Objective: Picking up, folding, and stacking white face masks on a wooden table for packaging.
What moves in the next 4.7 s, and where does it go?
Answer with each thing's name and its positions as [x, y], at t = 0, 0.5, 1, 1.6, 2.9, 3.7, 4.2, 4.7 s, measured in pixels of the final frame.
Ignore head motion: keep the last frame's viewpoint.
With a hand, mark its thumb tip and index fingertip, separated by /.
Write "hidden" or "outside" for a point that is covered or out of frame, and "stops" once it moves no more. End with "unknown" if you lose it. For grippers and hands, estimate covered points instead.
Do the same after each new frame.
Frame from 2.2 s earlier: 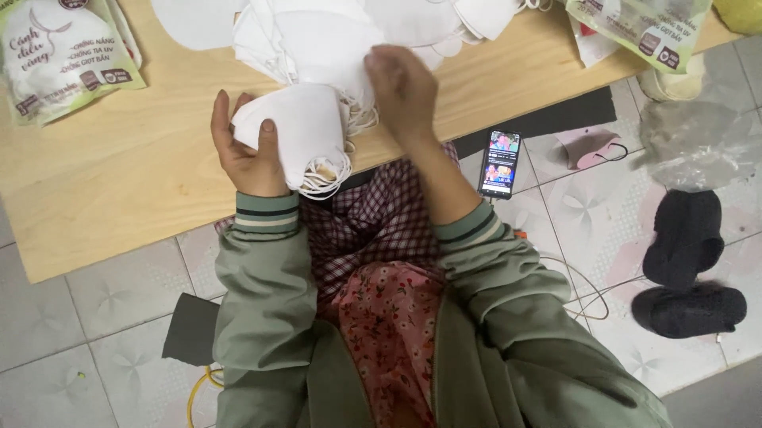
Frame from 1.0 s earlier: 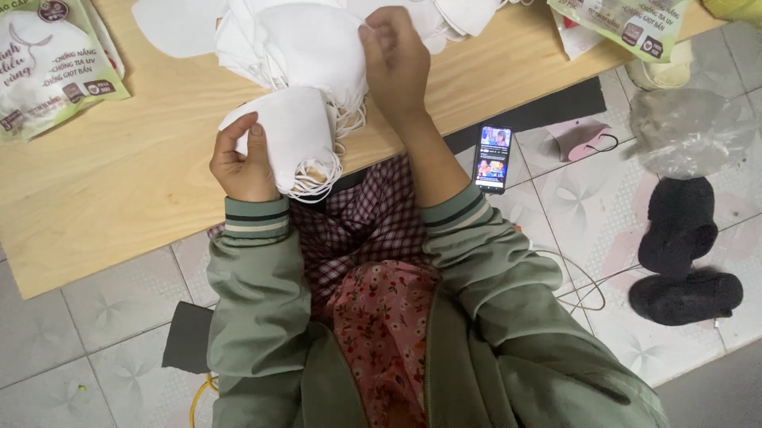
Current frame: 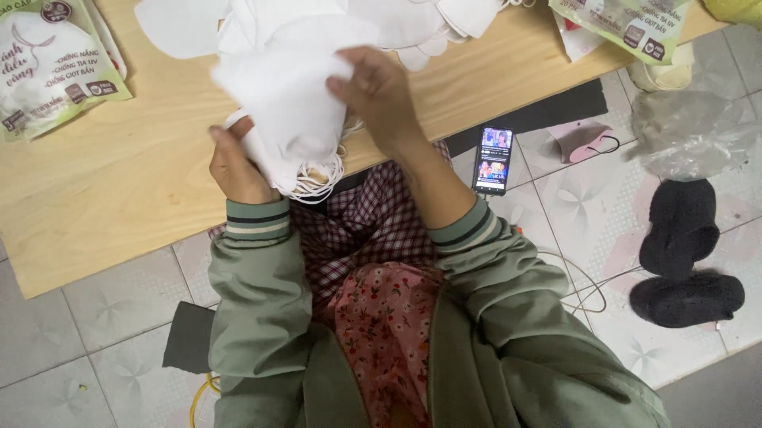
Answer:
stack of white face masks: [289, 157] [294, 140] [296, 137] [288, 150] [299, 137] [294, 146] [296, 138] [299, 137]
white face mask: hidden [323, 56] [323, 51] [307, 83] hidden hidden hidden hidden
white face mask: hidden hidden hidden hidden [315, 54] [288, 127] hidden hidden
left hand: [215, 133]/[251, 125] [260, 128]/[245, 112] [273, 132]/[269, 130] [242, 125]/[260, 114] [267, 128]/[262, 119] [256, 126]/[253, 114] [265, 127]/[252, 114] [269, 128]/[267, 119]
right hand: [332, 84]/[333, 57] [361, 56]/[377, 34] [366, 48]/[375, 32] [357, 80]/[352, 75] [360, 49]/[365, 42] [313, 100]/[314, 92] [319, 69]/[345, 20] [326, 71]/[354, 22]

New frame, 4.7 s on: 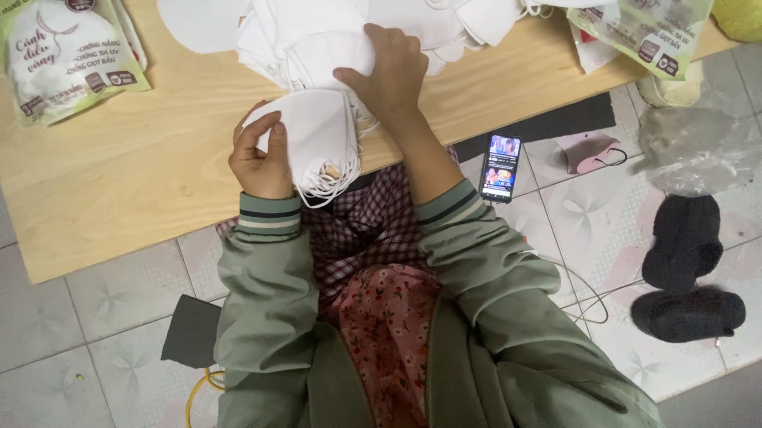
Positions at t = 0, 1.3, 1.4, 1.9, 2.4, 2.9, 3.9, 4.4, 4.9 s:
white face mask: [327, 57] [306, 130] hidden hidden hidden hidden hidden hidden hidden
white face mask: hidden [332, 54] [332, 54] [331, 59] [363, 47] [314, 115] hidden hidden hidden
white face mask: hidden hidden hidden hidden hidden [334, 49] [334, 49] [341, 75] [300, 129]
left hand: [281, 127]/[279, 118] [275, 125]/[268, 107] [275, 124]/[269, 109] [279, 125]/[274, 115] [279, 126]/[268, 115] [235, 130]/[261, 115] [243, 123]/[260, 101] [242, 122]/[261, 102] [280, 127]/[241, 98]
right hand: [338, 72]/[368, 24] [318, 90]/[319, 80] [337, 62]/[340, 52] [345, 71]/[369, 27] [388, 35]/[393, 26] [331, 86]/[334, 69] [323, 114]/[333, 88] [384, 66]/[388, 62] [330, 91]/[328, 85]

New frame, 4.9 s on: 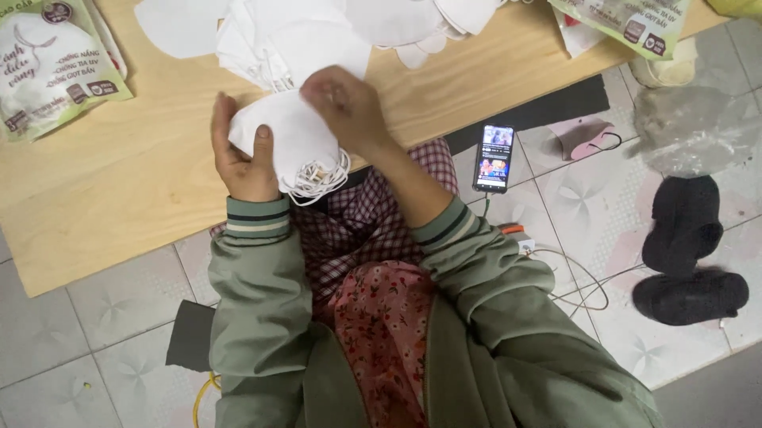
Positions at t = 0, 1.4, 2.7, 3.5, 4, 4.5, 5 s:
stack of white face masks: [295, 147] [297, 141] [285, 139] [272, 72] [280, 89] [272, 143] [278, 129]
white face mask: [321, 48] [324, 62] [280, 122] hidden hidden hidden hidden
white face mask: hidden hidden hidden hidden hidden [291, 36] [307, 35]
left hand: [264, 130]/[223, 102] [273, 132]/[265, 122] [252, 127]/[249, 116] [383, 195]/[379, 196] [240, 128]/[217, 115] [249, 122]/[179, 105] [272, 132]/[187, 110]
right hand: [312, 91]/[311, 86] [340, 72]/[358, 23] [291, 117]/[316, 57] [280, 62]/[303, 12] [298, 78]/[305, 26] [274, 137]/[275, 75] [318, 61]/[343, 25]

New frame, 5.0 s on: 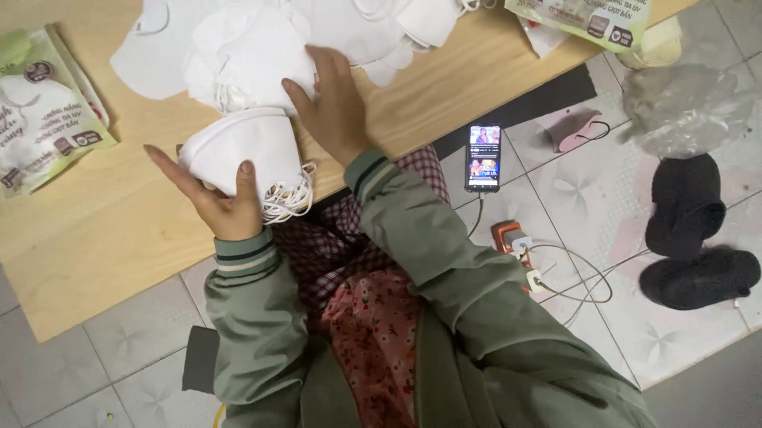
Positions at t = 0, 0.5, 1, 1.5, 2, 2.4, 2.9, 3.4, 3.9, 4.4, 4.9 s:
stack of white face masks: [252, 157] [242, 155] [237, 156] [249, 168] [245, 147] [249, 157] [252, 175] [252, 171] [254, 158] [255, 157] [258, 184]
white face mask: [272, 62] [272, 63] [307, 50] [236, 152] hidden hidden hidden hidden hidden hidden hidden
white face mask: hidden hidden hidden hidden [280, 68] [280, 68] [251, 142] [243, 152] hidden hidden hidden
white face mask: hidden hidden hidden hidden hidden hidden hidden [288, 54] [314, 59] [289, 72] [251, 148]
left hand: [246, 161]/[158, 149] [236, 162]/[225, 150] [235, 164]/[226, 151] [234, 155]/[233, 150] [218, 154]/[217, 154] [218, 160]/[176, 141] [196, 162]/[210, 149] [220, 159]/[219, 144] [215, 158]/[214, 141] [215, 158]/[212, 140] [207, 162]/[212, 142]
right hand: [287, 85]/[307, 47] [306, 68]/[315, 57] [356, 55]/[351, 39] [272, 126]/[269, 119] [301, 95]/[320, 47] [314, 69]/[310, 55] [279, 121]/[276, 110] [262, 127]/[260, 118] [326, 77]/[348, 40] [332, 68]/[334, 56] [282, 124]/[281, 117]

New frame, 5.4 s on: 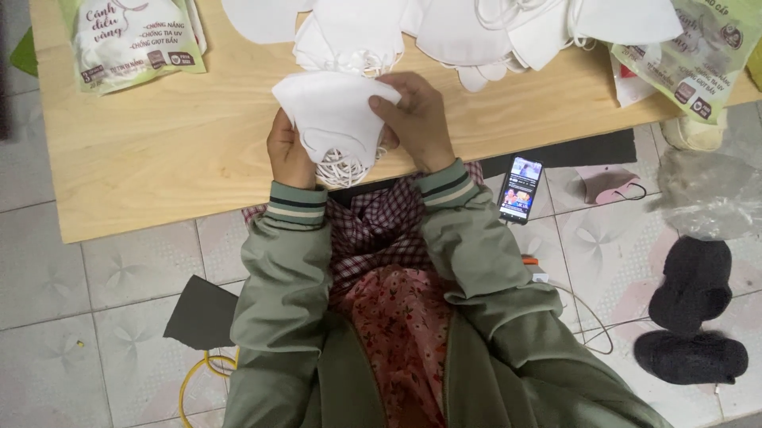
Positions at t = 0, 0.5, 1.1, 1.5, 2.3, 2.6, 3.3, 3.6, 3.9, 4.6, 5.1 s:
stack of white face masks: [336, 149] [318, 115] [317, 101] [313, 106] [335, 122] [340, 120] [337, 118] [335, 119] [336, 118] [314, 110] [332, 132]
white face mask: [337, 113] [308, 95] [312, 138] [316, 140] hidden hidden hidden hidden hidden hidden hidden
white face mask: hidden hidden hidden hidden [361, 27] [355, 21] [375, 28] [406, 30] [403, 38] [339, 85] [343, 81]
white face mask: hidden hidden hidden hidden hidden hidden hidden hidden hidden [387, 68] [442, 49]
right hand: [376, 101]/[382, 78] [344, 93]/[335, 59] [327, 107]/[344, 65] [321, 135]/[313, 97] [355, 72]/[358, 65] [378, 35]/[408, 1] [412, 24]/[417, 14] [426, 30]/[431, 16] [414, 44]/[417, 38] [315, 126]/[319, 123] [429, 62]/[434, 53]

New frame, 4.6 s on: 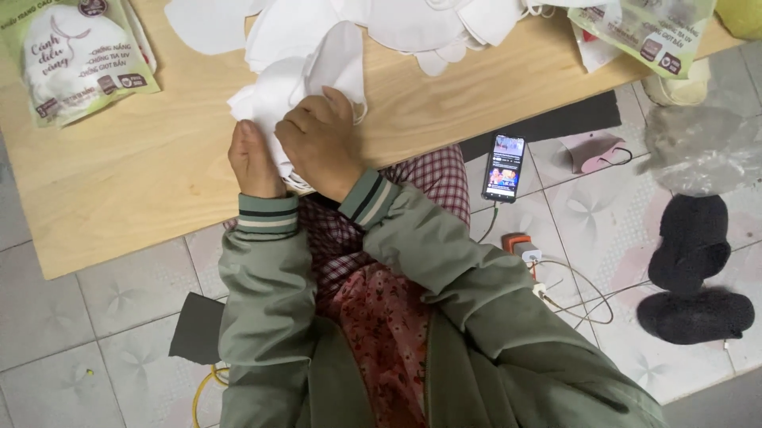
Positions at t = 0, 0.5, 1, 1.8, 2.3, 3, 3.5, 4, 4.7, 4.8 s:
stack of white face masks: [274, 117] [295, 137] [296, 135] [293, 138] [293, 125] [292, 125] [282, 124] [285, 121] [294, 122] [295, 122]
white face mask: [292, 89] [298, 84] [296, 97] [285, 118] hidden hidden hidden hidden hidden hidden
white face mask: [339, 65] [393, 39] [384, 54] [368, 78] [368, 78] [369, 76] [286, 106] hidden hidden hidden
left hand: [245, 121]/[261, 108] [266, 122]/[265, 106] [275, 125]/[274, 113] [263, 117]/[257, 102] [269, 120]/[261, 108] [268, 119]/[261, 109] [254, 119]/[254, 105] [269, 121]/[228, 103] [285, 128]/[246, 98] [285, 128]/[242, 98]
right hand: [275, 133]/[278, 130] [382, 54]/[386, 44] [310, 76]/[316, 27] [315, 112]/[325, 107] [397, 90]/[410, 77] [411, 96]/[408, 82] [318, 96]/[315, 66] [285, 107]/[265, 69] [318, 104]/[318, 64] [317, 101]/[316, 79]

